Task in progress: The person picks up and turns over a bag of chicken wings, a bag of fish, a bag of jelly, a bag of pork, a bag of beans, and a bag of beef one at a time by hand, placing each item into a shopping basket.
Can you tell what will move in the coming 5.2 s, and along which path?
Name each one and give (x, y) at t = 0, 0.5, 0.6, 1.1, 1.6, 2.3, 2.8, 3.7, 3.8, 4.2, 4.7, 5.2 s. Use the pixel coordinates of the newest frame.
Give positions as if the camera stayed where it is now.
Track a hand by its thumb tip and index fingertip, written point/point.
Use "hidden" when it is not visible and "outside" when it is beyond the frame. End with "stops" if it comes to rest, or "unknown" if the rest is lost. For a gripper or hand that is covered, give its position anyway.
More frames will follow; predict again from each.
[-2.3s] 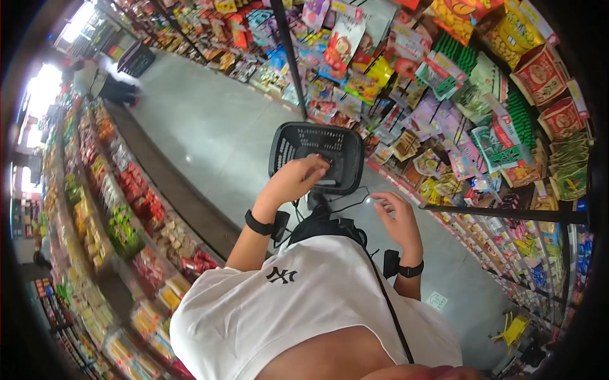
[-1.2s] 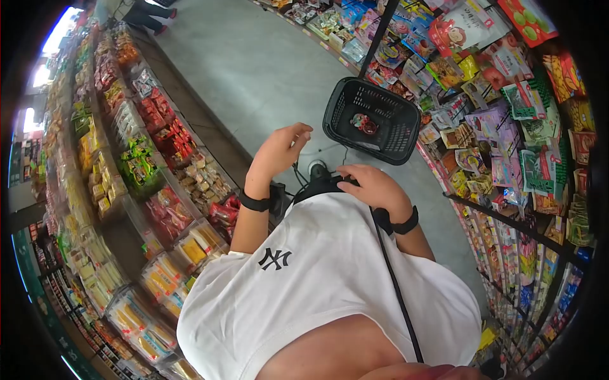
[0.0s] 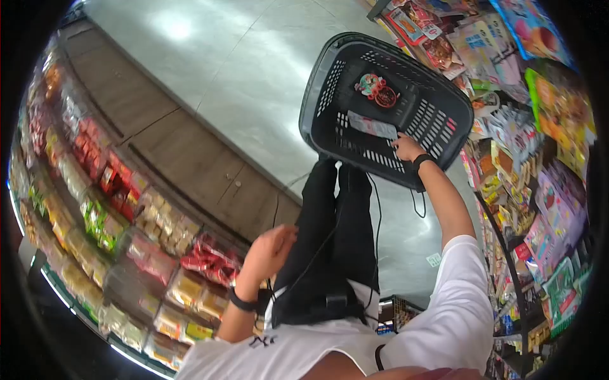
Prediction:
white and red pork snack bag: (372, 125) (373, 123) (374, 125) (397, 153) (112, 363) (83, 314) hidden hidden hidden hidden hidden (95, 368)
left hand: (292, 237)/(295, 232) (294, 211)/(295, 207) (294, 217)/(295, 211) (253, 336)/(252, 306) outside (91, 338)/(87, 326) (41, 292)/(33, 272) unknown
right hand: (398, 151)/(391, 147) (382, 139)/(381, 131) (383, 139)/(383, 132) (415, 228)/(418, 207) outside (96, 347)/(88, 331) unknown

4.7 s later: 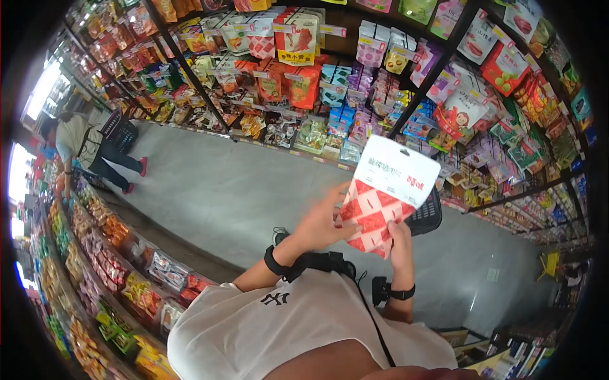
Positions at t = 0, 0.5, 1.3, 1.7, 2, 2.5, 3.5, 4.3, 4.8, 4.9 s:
white and red pork snack bag: (384, 196) (422, 233) (252, 154) (256, 120) (261, 83) (259, 64) (262, 50) stops
left hand: (358, 229)/(350, 183) (395, 255)/(398, 221) (227, 162)/(222, 146) (236, 100)/(239, 103) (248, 65)/(247, 68) (249, 50)/(248, 53) (249, 36)/(251, 38) (252, 69)/(258, 72) (290, 109)/(298, 113) (298, 131)/(305, 136)
right hand: (391, 223)/(379, 215) (411, 258)/(413, 245) (251, 176)/(253, 166) (261, 134)/(261, 126) (268, 81)/(271, 80) (262, 57)/(266, 59) (265, 49)/(268, 51) (279, 65)/(281, 65) (303, 130)/(308, 132) (310, 159)/(314, 160)

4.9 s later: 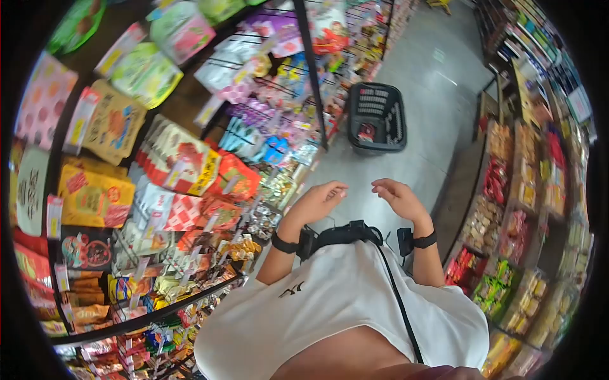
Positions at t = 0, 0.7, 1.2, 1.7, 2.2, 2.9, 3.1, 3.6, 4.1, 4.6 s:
left hand: (343, 194)/(345, 188) (456, 145)/(457, 145) (482, 117)/(480, 120) (494, 89)/(492, 90) (484, 53)/(481, 54) (464, 30)/(460, 28) (461, 32)/(456, 31) (463, 51)/(455, 49) (462, 71)/(453, 67) (443, 109)/(436, 113)
right hand: (378, 190)/(374, 186) (469, 156)/(464, 154) (492, 132)/(487, 132) (494, 87)/(489, 87) (480, 49)/(475, 49) (460, 28)/(456, 28) (455, 30)/(451, 30) (461, 52)/(457, 52) (459, 69)/(458, 72) (386, 82)/(383, 85)

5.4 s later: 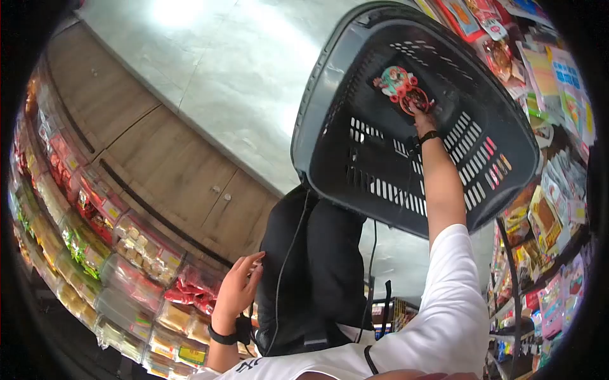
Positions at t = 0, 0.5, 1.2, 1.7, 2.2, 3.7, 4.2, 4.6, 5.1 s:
black beef snack bag with cartoon print: (403, 91) (461, 206) outside outside outside hidden hidden hidden hidden
left hand: (261, 269)/(262, 254) outside outside outside outside unknown
right hand: (407, 103)/(419, 112) (473, 264)/(484, 246) unknown

